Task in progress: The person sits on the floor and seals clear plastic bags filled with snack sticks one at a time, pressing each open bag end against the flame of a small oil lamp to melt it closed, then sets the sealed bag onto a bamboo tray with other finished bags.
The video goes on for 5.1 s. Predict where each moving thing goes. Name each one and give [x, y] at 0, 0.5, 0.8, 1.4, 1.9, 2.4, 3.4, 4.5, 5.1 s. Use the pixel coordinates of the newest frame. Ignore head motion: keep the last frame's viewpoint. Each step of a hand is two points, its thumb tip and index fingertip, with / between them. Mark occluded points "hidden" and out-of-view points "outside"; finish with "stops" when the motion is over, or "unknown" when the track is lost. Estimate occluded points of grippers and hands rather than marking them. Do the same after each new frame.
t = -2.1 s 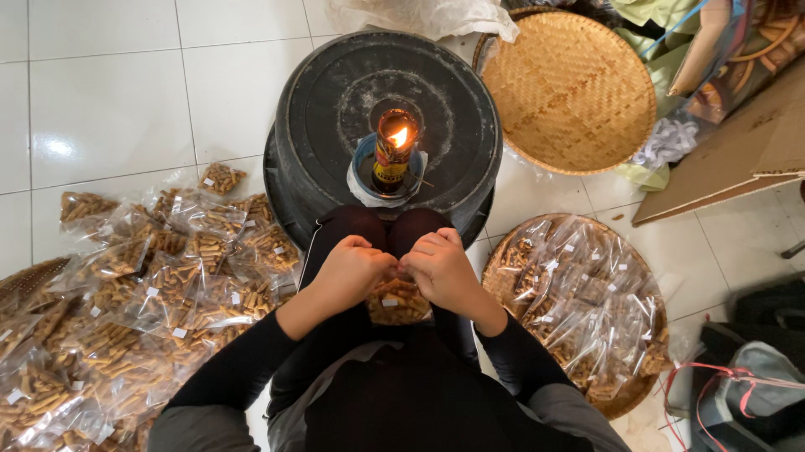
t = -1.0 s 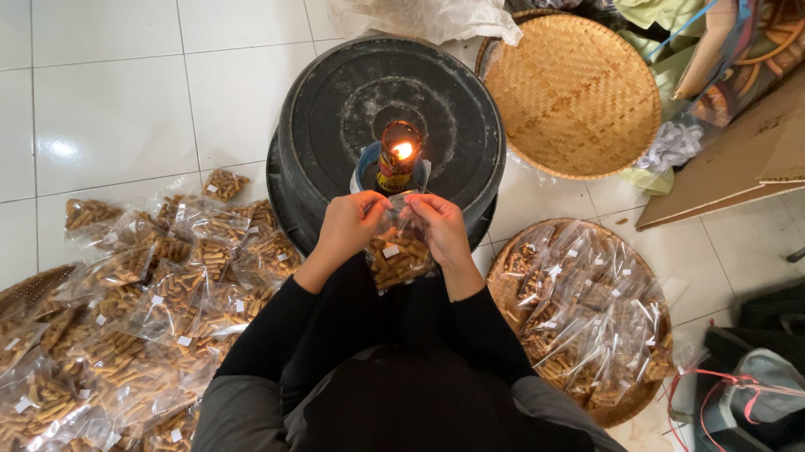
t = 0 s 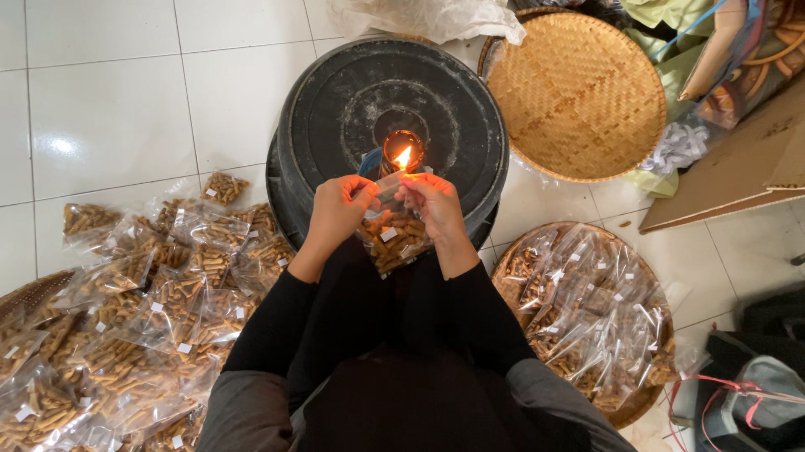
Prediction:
clear bag of snack sticks: [394, 232] [392, 230] [392, 229] [395, 229] [398, 225] [400, 223] [410, 217] [424, 215] [431, 215]
left hand: [372, 186]/[374, 189] [371, 183]/[374, 187] [372, 183]/[375, 186] [374, 180]/[376, 184] [375, 179]/[376, 183] [371, 180]/[372, 180] [376, 177]/[377, 174] [389, 180]/[370, 166] [396, 178]/[371, 175]
right hand: [410, 178]/[405, 180] [409, 175]/[404, 178] [409, 175]/[404, 179] [414, 177]/[409, 180] [420, 176]/[416, 178] [425, 175]/[422, 175] [437, 171]/[435, 173] [455, 170]/[454, 173] [464, 172]/[463, 176]

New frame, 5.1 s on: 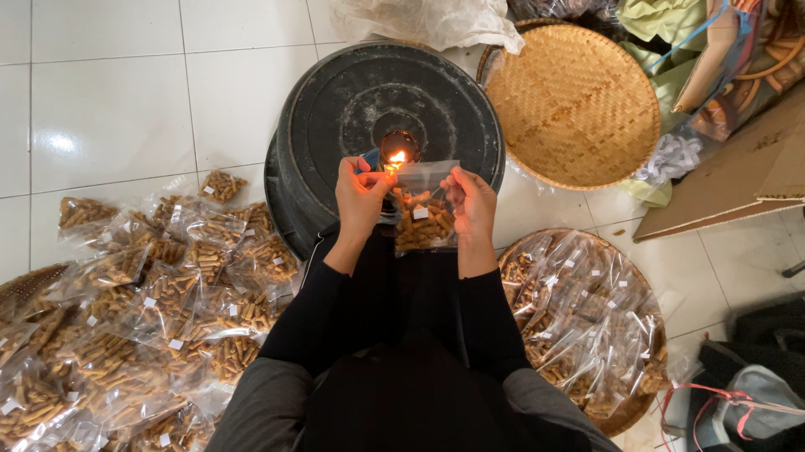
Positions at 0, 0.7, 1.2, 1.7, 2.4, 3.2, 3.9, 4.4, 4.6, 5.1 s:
clear bag of snack sticks: [425, 211] [435, 217] [434, 216] [427, 214] [413, 214] [394, 216] [383, 225] [396, 216] [402, 214] [417, 207]
left hand: [391, 173]/[367, 169] [403, 176]/[378, 174] [400, 179]/[375, 178] [389, 179]/[366, 179] [372, 181]/[351, 182] [349, 188]/[327, 190] [335, 200]/[312, 202] [350, 187]/[326, 187] [357, 184]/[334, 183] [375, 175]/[350, 173]
right hand: [458, 169]/[457, 174] [472, 176]/[470, 178] [468, 176]/[467, 179] [461, 174]/[460, 176] [445, 172]/[444, 173] [424, 171]/[422, 172] [411, 177]/[407, 179] [426, 170]/[423, 172] [432, 167]/[431, 170] [447, 165]/[446, 167]

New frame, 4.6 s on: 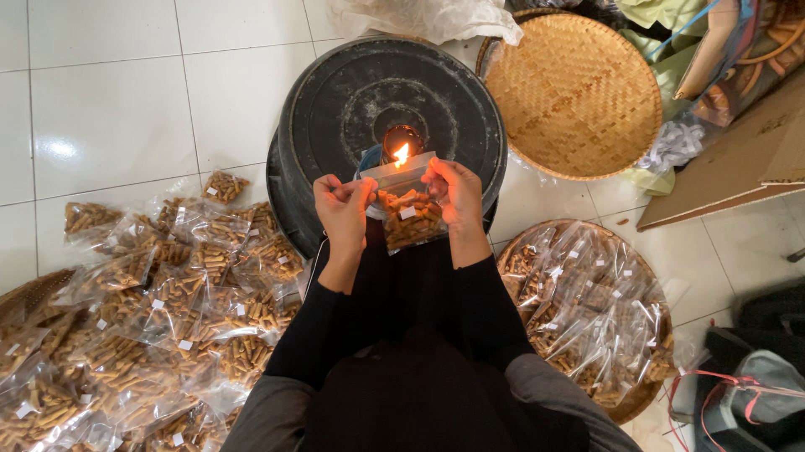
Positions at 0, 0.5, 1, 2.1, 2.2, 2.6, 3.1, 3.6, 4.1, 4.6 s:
clear bag of snack sticks: [409, 208] [423, 202] [437, 200] [431, 285] [429, 289] [427, 292] [410, 302] [416, 294] [403, 307] [401, 291]
left hand: [363, 180]/[340, 180] [380, 171]/[355, 169] [398, 169]/[372, 166] [398, 253]/[375, 251] [396, 259]/[374, 258] [391, 273]/[367, 273] [390, 290]/[366, 296] [381, 285]/[356, 289] [382, 291]/[357, 296] [374, 288]/[349, 293]
right hand: [437, 161]/[435, 164] [452, 158]/[451, 161] [469, 159]/[467, 163] [463, 247]/[460, 246] [463, 252]/[462, 252] [473, 264]/[481, 239] [407, 320]/[409, 272] [482, 274]/[493, 252] [399, 296]/[399, 288] [429, 283]/[431, 263]

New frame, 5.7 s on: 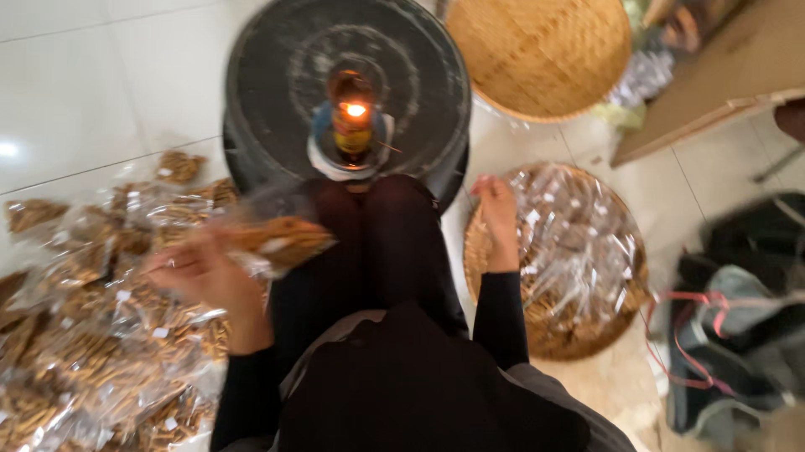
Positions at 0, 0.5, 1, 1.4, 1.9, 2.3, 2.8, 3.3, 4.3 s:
clear bag of snack sticks: [270, 236] [194, 229] hidden hidden hidden hidden hidden hidden hidden
clear bag of snack sticks: [639, 293] [639, 293] [639, 293] [639, 293] [639, 293] [639, 293] [639, 293] [648, 278] [514, 225]
left hand: [207, 233]/[176, 250] [171, 220]/[180, 228] [256, 304]/[233, 310] [300, 272]/[278, 272] [325, 249]/[303, 254] [341, 246]/[320, 246] [391, 210]/[373, 204] [410, 197]/[393, 187] [566, 284]/[554, 209]
right hand: [480, 177]/[475, 180] [545, 222]/[547, 225] [540, 209]/[546, 206] [504, 240]/[515, 227] [546, 235]/[552, 231] [622, 244]/[620, 246] [688, 238]/[723, 232] [688, 230]/[705, 228] [633, 244]/[642, 243]

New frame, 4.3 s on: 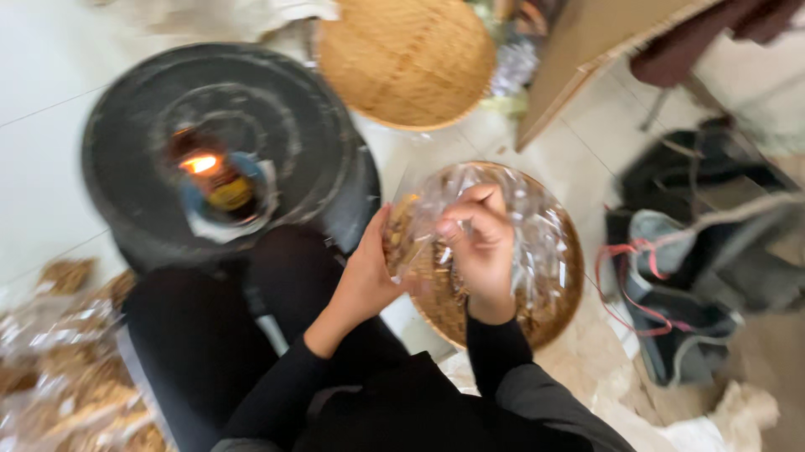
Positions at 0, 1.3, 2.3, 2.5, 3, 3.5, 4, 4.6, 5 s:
clear bag of snack sticks: [415, 232] [241, 302] [299, 246] [291, 251] [303, 282] [305, 286] [298, 287] [292, 277] [284, 277]
left hand: [418, 279]/[383, 208] [272, 303]/[242, 274] [255, 282]/[241, 253] [256, 301]/[239, 269] [218, 289]/[215, 259] [237, 278]/[224, 281] [226, 258]/[231, 260] [191, 279]/[190, 271] [174, 292]/[161, 269]
right hand: [441, 221]/[448, 217] [384, 240]/[384, 238] [288, 248]/[288, 227] [258, 251]/[254, 211] [292, 275]/[245, 263] [285, 278]/[219, 299] [263, 288]/[265, 277] [277, 245]/[291, 235] [249, 264]/[237, 243]

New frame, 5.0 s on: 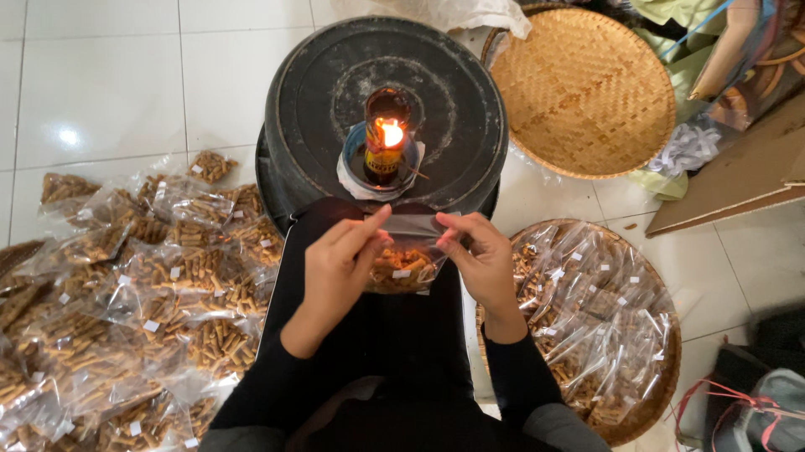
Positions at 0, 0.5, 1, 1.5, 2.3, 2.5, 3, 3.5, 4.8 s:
clear bag of snack sticks: [405, 257] [395, 248] [408, 252] [399, 292] [382, 278] [376, 272] [367, 266] [373, 271] [374, 251]
left hand: [382, 238]/[387, 213] [373, 216]/[371, 210] [404, 218]/[405, 209] [394, 262]/[394, 265] [384, 233]/[380, 235] [377, 224]/[373, 226] [359, 219]/[360, 219] [357, 229]/[360, 222] [362, 200]/[363, 209]
right hand: [440, 241]/[441, 217] [429, 219]/[434, 216] [431, 220]/[430, 218] [429, 262]/[426, 265] [400, 240]/[396, 232] [386, 224]/[386, 224] [382, 221]/[384, 221] [389, 227]/[391, 226] [390, 183]/[393, 199]

